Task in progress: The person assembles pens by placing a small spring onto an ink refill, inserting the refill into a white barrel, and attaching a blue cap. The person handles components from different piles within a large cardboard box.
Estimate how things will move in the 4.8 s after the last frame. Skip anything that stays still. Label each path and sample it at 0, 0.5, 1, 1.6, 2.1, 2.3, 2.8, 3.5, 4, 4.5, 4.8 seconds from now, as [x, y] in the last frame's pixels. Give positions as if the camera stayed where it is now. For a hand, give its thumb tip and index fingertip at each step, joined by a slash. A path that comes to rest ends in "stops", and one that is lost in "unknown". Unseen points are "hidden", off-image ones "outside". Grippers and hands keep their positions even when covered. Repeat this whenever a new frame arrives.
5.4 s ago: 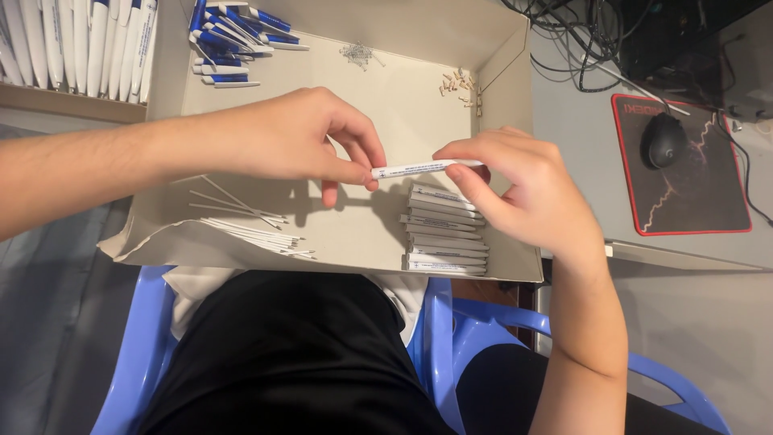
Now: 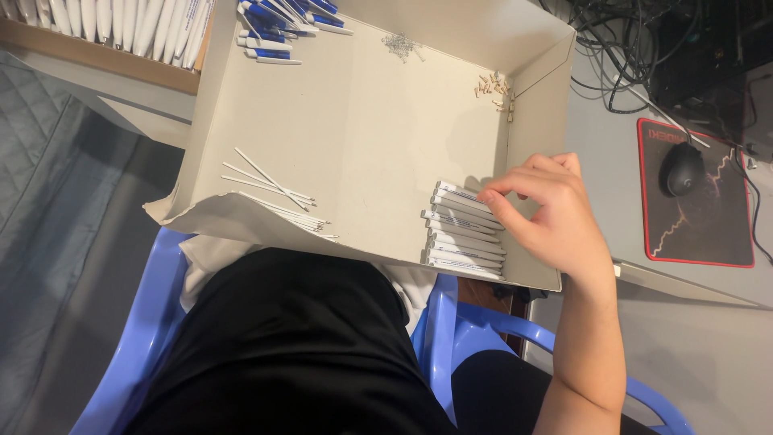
white printed pen barrel: hidden hidden [339, 110] [451, 180] [456, 158] [452, 163] [455, 152] [447, 160] stops
blue pen cap with white clip: hidden hidden [364, 5] [397, 122] [396, 139] [392, 148] [392, 137] [384, 144] [382, 144] [383, 149] [382, 142]
right hand: [486, 192]/[481, 207] [488, 192]/[483, 206] [498, 173]/[492, 188] [469, 190]/[453, 186] [476, 158]/[466, 168] [471, 160]/[462, 174] [468, 170]/[460, 157] [474, 162]/[461, 188] [471, 168]/[464, 190] [468, 170]/[458, 187] [470, 167]/[455, 190]

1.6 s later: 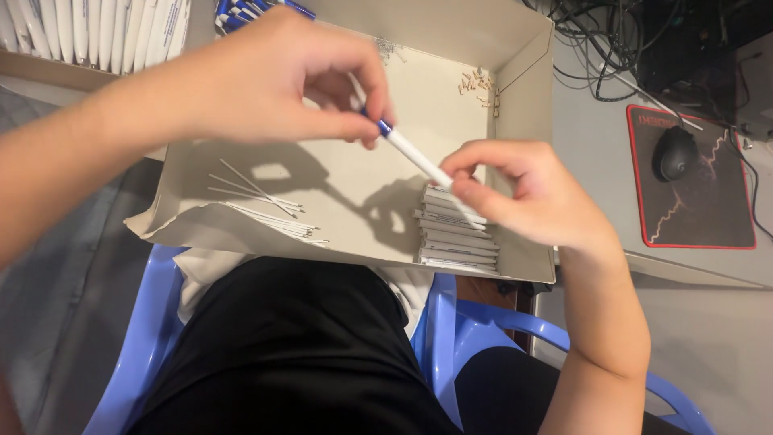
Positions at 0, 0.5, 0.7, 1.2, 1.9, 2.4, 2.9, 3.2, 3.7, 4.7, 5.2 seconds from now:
white printed pen barrel: [435, 174] [442, 153] [438, 159] [440, 147] [433, 155] stops
blue pen cap with white clip: [376, 120] [381, 138] [376, 147] [376, 135] [369, 143] [367, 144] [368, 148] [366, 142] stops
left hand: [373, 140]/[374, 123] [331, 128]/[358, 126] [341, 142]/[362, 133] [355, 134]/[368, 135] [354, 150]/[366, 140] [355, 148]/[363, 145] [358, 158]/[371, 151] [352, 149]/[366, 146] [346, 141]/[336, 156] [353, 152]/[366, 139] [357, 146]/[366, 143]
right hand: [454, 184]/[439, 180] [461, 151]/[453, 162] [457, 154]/[450, 169] [454, 164]/[446, 152] [459, 156]/[450, 183] [457, 161]/[453, 184] [454, 164]/[446, 182] [456, 161]/[444, 185] [444, 172]/[442, 179] [453, 168]/[457, 168] [452, 165]/[447, 169]

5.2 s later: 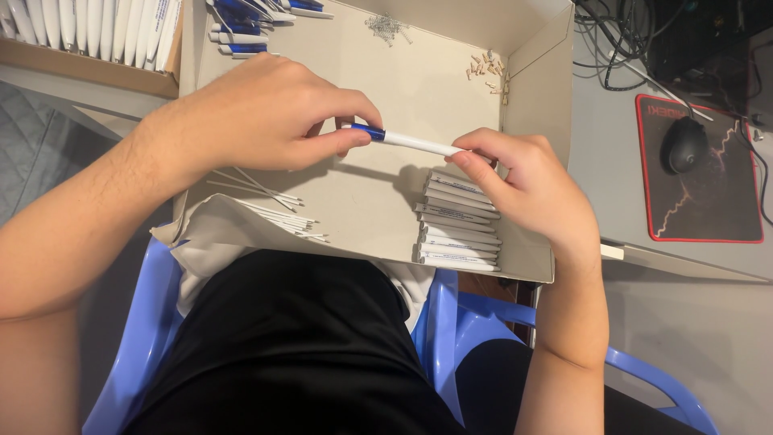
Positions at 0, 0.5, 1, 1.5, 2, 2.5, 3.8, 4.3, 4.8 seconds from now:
left hand: [361, 136]/[370, 133] [360, 146]/[370, 129] [364, 140]/[370, 129] [364, 134]/[364, 141] [357, 128]/[374, 133] [356, 159]/[373, 140] [362, 143]/[369, 146] [361, 145]/[369, 137] [360, 127]/[334, 158]
right hand: [459, 156]/[453, 161] [460, 157]/[459, 164] [458, 160]/[456, 153] [458, 162]/[463, 158] [457, 159]/[449, 160] [457, 165]/[455, 159] [452, 164]/[439, 160] [451, 170]/[446, 162] [449, 172]/[446, 160]

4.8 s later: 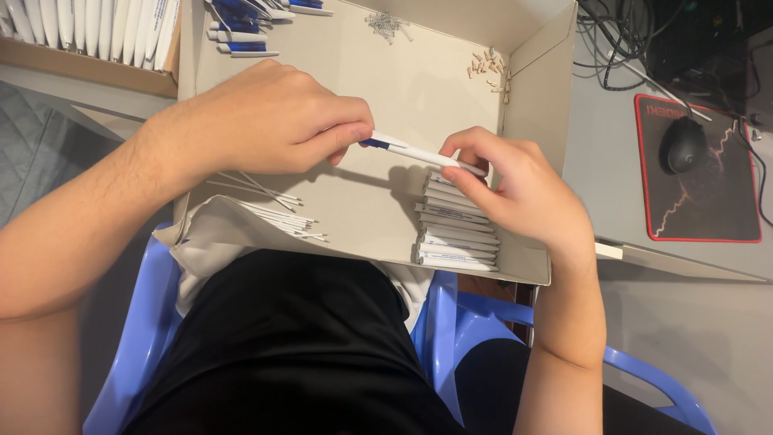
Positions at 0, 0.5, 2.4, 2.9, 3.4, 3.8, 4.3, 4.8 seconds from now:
white printed pen barrel: [440, 160] [455, 146] [508, 103] [491, 118] [491, 125] [455, 146] [447, 163] [460, 175]
blue pen cap with white clip: [374, 140] [367, 107] hidden hidden hidden hidden hidden hidden
left hand: [360, 126]/[334, 157] [350, 106]/[351, 116] unknown
right hand: [449, 172]/[446, 160] [469, 160]/[464, 151] [517, 118]/[514, 120] [501, 129]/[497, 126] [501, 132]/[496, 130] [469, 148]/[461, 147] [417, 175]/[416, 153] [437, 165]/[436, 172]

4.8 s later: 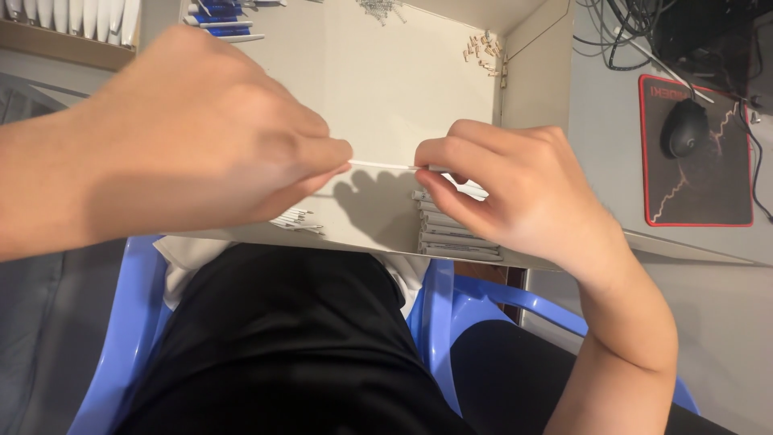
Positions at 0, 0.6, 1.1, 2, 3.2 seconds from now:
white printed pen barrel: [453, 172] hidden hidden hidden [464, 153]
left hand: [318, 141]/[249, 171] [369, 164]/[306, 174] [350, 165]/[299, 172] [374, 167]/[338, 172] [224, 173]/[221, 188]
right hand: [428, 160]/[427, 168] [418, 166]/[422, 176] [434, 166]/[434, 176] [426, 167]/[416, 160] [463, 158]/[446, 143]

